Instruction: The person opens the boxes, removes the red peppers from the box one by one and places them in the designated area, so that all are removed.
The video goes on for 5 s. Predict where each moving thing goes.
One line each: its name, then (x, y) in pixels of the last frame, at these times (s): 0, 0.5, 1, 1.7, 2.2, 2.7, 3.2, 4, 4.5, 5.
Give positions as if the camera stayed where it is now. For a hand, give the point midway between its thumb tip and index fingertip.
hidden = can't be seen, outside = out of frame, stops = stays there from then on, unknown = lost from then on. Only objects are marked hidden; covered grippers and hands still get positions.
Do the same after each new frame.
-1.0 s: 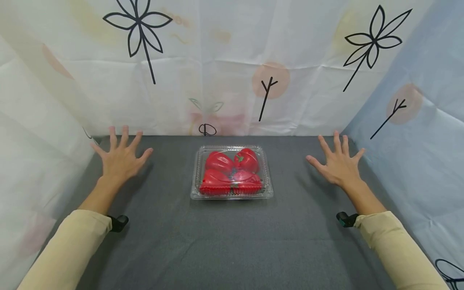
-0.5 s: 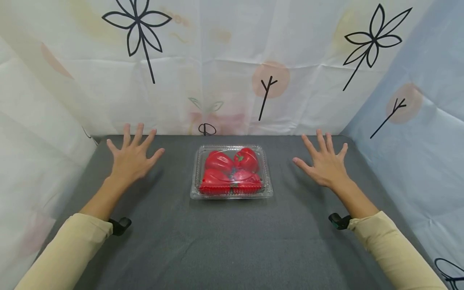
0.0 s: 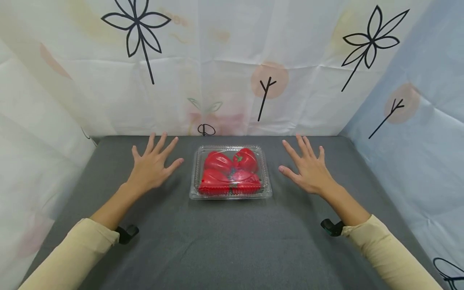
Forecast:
left hand: (177, 149) (189, 158) (193, 162) (188, 168) (189, 178) stops
right hand: (281, 154) (258, 170) (239, 186) (227, 197) (222, 202) (220, 201) (217, 200) (216, 198) (217, 199) (218, 194)

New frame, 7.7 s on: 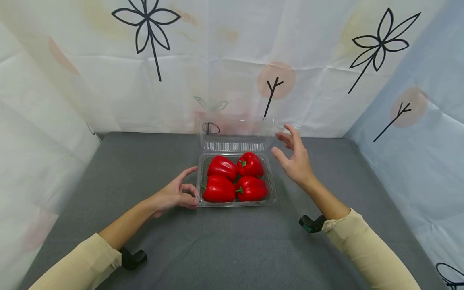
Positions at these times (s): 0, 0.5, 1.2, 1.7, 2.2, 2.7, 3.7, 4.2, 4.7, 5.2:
red bell pepper: (250, 165) (250, 165) (250, 165) (250, 165) (250, 165) (252, 168) (254, 166) (260, 159) (285, 142) (301, 146)
right hand: (278, 137) (272, 125) (268, 133) (266, 140) (259, 159) (255, 166) (255, 163) (261, 156) (289, 139) (304, 143)

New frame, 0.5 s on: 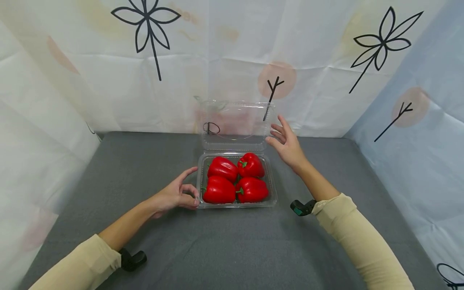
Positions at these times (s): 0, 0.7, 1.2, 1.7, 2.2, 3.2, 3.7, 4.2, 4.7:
red bell pepper: (251, 166) (251, 166) (251, 166) (251, 166) (253, 169) (255, 166) (261, 160) (285, 142) (301, 146)
right hand: (273, 125) (268, 133) (267, 140) (259, 159) (255, 166) (255, 163) (261, 156) (290, 139) (305, 143)

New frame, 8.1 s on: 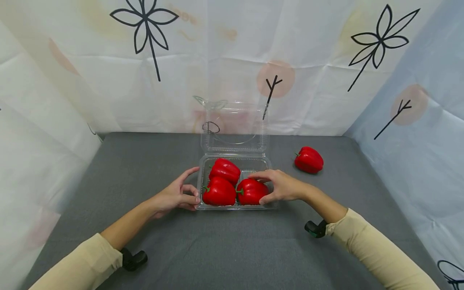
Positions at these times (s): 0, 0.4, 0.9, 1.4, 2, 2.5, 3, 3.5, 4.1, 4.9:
red bell pepper: (252, 192) (253, 189) (256, 182) (276, 170) (296, 169) (301, 173) (302, 176) stops
right hand: (252, 190) (252, 187) (257, 181) (277, 170) (300, 168) (305, 172) (306, 175) (305, 177) (305, 173) (259, 177)

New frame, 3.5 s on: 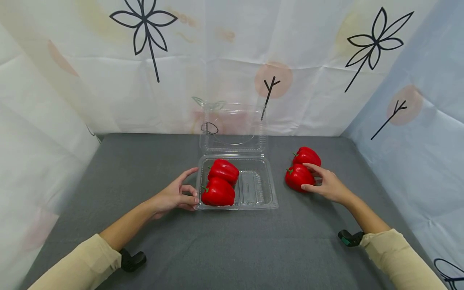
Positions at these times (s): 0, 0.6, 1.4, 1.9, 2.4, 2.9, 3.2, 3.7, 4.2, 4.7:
red bell pepper: (218, 192) (218, 192) (218, 192) (218, 192) (218, 192) (219, 192) (218, 191) (219, 192) (223, 189) (240, 183)
right hand: (303, 176) (303, 173) (258, 177) (239, 188) (225, 192) (219, 191) (219, 191) (220, 190) (226, 185) (244, 181)

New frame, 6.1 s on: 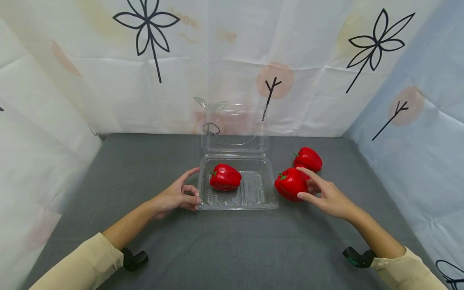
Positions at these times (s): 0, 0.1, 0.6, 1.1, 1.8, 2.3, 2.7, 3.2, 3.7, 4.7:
red bell pepper: (291, 185) (292, 187) (294, 195) (293, 194) (289, 199) stops
right hand: (298, 183) (299, 184) (298, 193) (296, 193) (299, 180) (267, 170) (245, 178) (234, 179) (228, 178) (242, 178)

